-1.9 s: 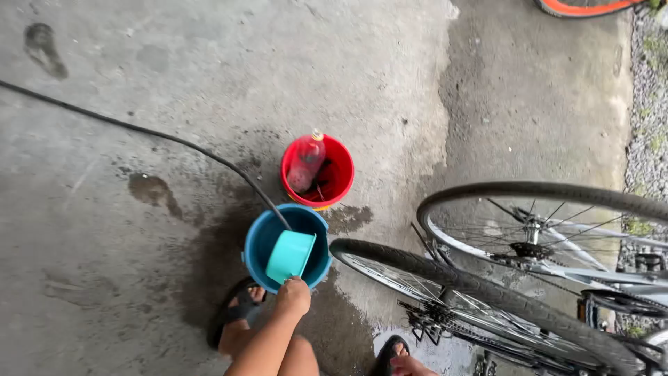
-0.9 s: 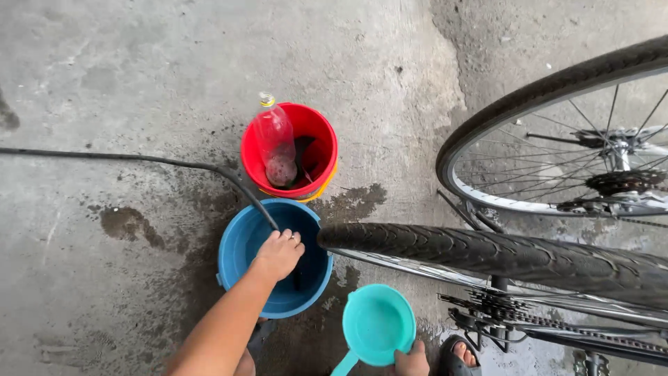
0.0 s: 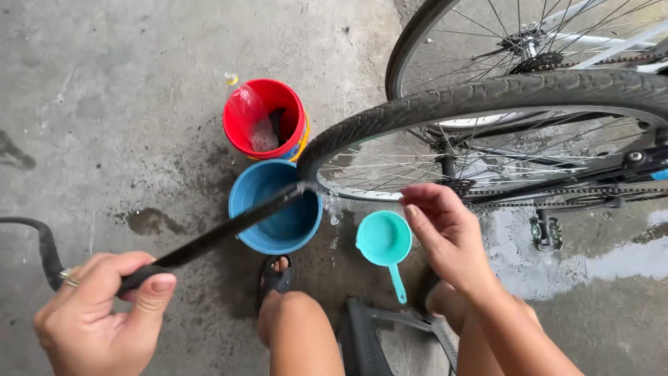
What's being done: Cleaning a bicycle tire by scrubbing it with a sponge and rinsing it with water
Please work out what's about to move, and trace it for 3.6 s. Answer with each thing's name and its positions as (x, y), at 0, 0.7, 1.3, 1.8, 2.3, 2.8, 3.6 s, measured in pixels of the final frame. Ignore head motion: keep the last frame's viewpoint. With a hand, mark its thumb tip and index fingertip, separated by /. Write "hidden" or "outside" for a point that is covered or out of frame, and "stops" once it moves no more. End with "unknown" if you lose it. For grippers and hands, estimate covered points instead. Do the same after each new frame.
black garden hose: (141, 277) (181, 244) (225, 127) (224, 151) (148, 232) (192, 248) (157, 278)
blue plastic bucket: (276, 207) (276, 207) (276, 207) (276, 207) (276, 207) (276, 207) (250, 214)
left hand: (167, 271)/(150, 264) (202, 253)/(189, 240) (257, 145)/(252, 136) (257, 159)/(248, 154) (236, 192)/(225, 204) (304, 206)/(299, 212) (219, 233)/(216, 229)
right hand: (409, 211)/(407, 192) (330, 138)/(336, 145) (437, 111)/(434, 102) (378, 122)/(380, 117) (560, 199)/(550, 219) (505, 255)/(501, 251) (275, 242)/(280, 254)

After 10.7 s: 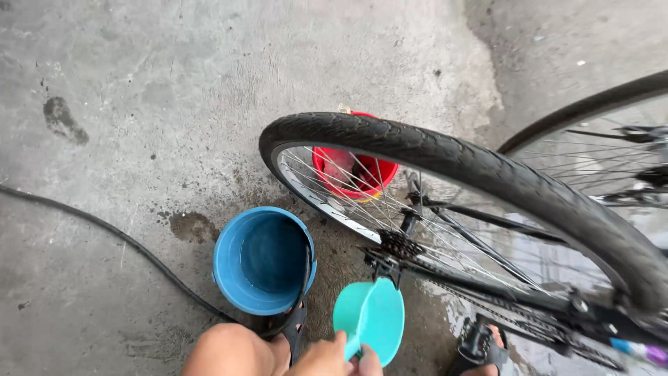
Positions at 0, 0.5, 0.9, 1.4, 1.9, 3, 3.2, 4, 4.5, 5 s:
teal plastic water dipper: (369, 319) (252, 274) (278, 255) (244, 255) hidden hidden hidden (267, 253) (264, 261) (265, 324)
black bicycle: (511, 261) (511, 261) (511, 261) (511, 261) (511, 261) (546, 276) (585, 274) (569, 278) (546, 274) (600, 290)
left hand: (352, 364)/(338, 345) (236, 296)/(233, 310) (268, 278)/(270, 291) (140, 350)/(162, 317) unknown
right hand: (358, 343)/(352, 349) outside outside (438, 259)/(461, 220) outside (498, 198)/(525, 174) (599, 242)/(611, 196) (562, 242)/(620, 210) (579, 246)/(601, 209) (474, 255)/(504, 214)

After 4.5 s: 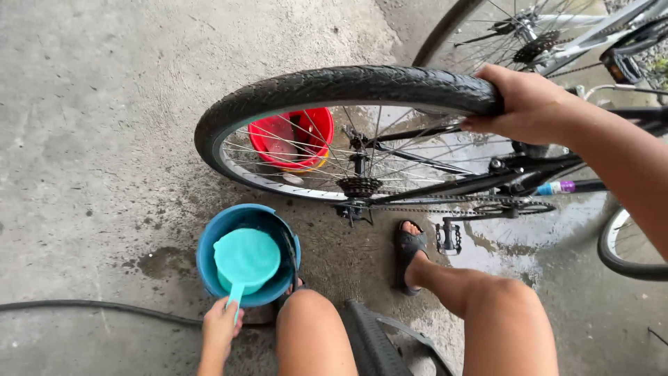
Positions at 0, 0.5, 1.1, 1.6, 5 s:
teal plastic water dipper: (246, 260) (258, 269) hidden outside (238, 271)
clear plastic soap bottle: (273, 134) (273, 134) hidden hidden outside
black bicycle: (470, 167) (467, 129) stops
left hand: (236, 302)/(241, 299) outside/(208, 356) outside outside outside
right hand: (469, 130)/(474, 98) (403, 169)/(411, 128) (344, 68)/(371, 101) (233, 154)/(220, 162) unknown

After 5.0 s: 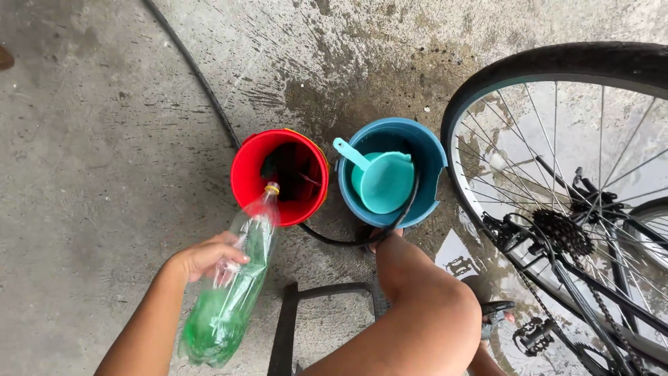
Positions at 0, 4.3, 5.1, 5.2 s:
black bicycle: (579, 235) hidden outside outside
orange scrub brush: hidden (368, 146) outside outside
left hand: (247, 260)/(241, 245) (368, 151)/(373, 136) outside outside

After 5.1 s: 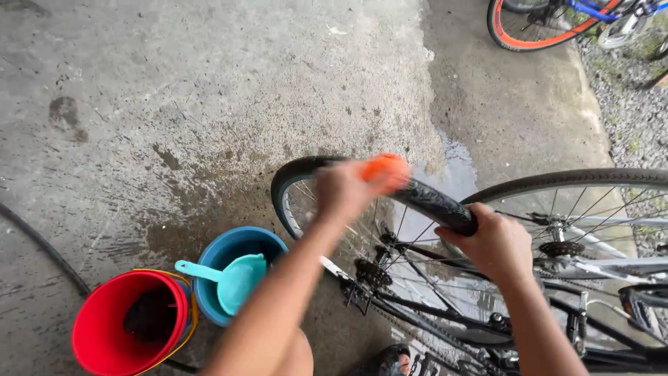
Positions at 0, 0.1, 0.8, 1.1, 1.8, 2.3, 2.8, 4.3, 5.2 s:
black bicycle: (449, 298) (455, 294) (391, 255) (390, 251) (413, 266) (449, 271) (441, 281) (391, 261) (464, 291)
orange scrub brush: (384, 171) (321, 157) (319, 154) (376, 157) (326, 144) (412, 177) (412, 162) (292, 174) (373, 153)
left hand: (393, 184)/(374, 179) (346, 159)/(324, 169) (320, 155)/(323, 152) (365, 159)/(359, 165) (351, 144)/(319, 154) (430, 188)/(390, 176) (427, 160)/(392, 168) (297, 164)/(312, 179) (390, 158)/(371, 163)
right hand: (437, 237)/(463, 218) (437, 236)/(460, 218) (430, 221)/(446, 199) (439, 216)/(456, 197) (406, 215)/(476, 149) (407, 216)/(489, 152) (410, 214)/(482, 153) (426, 214)/(461, 213) (477, 260)/(497, 243)

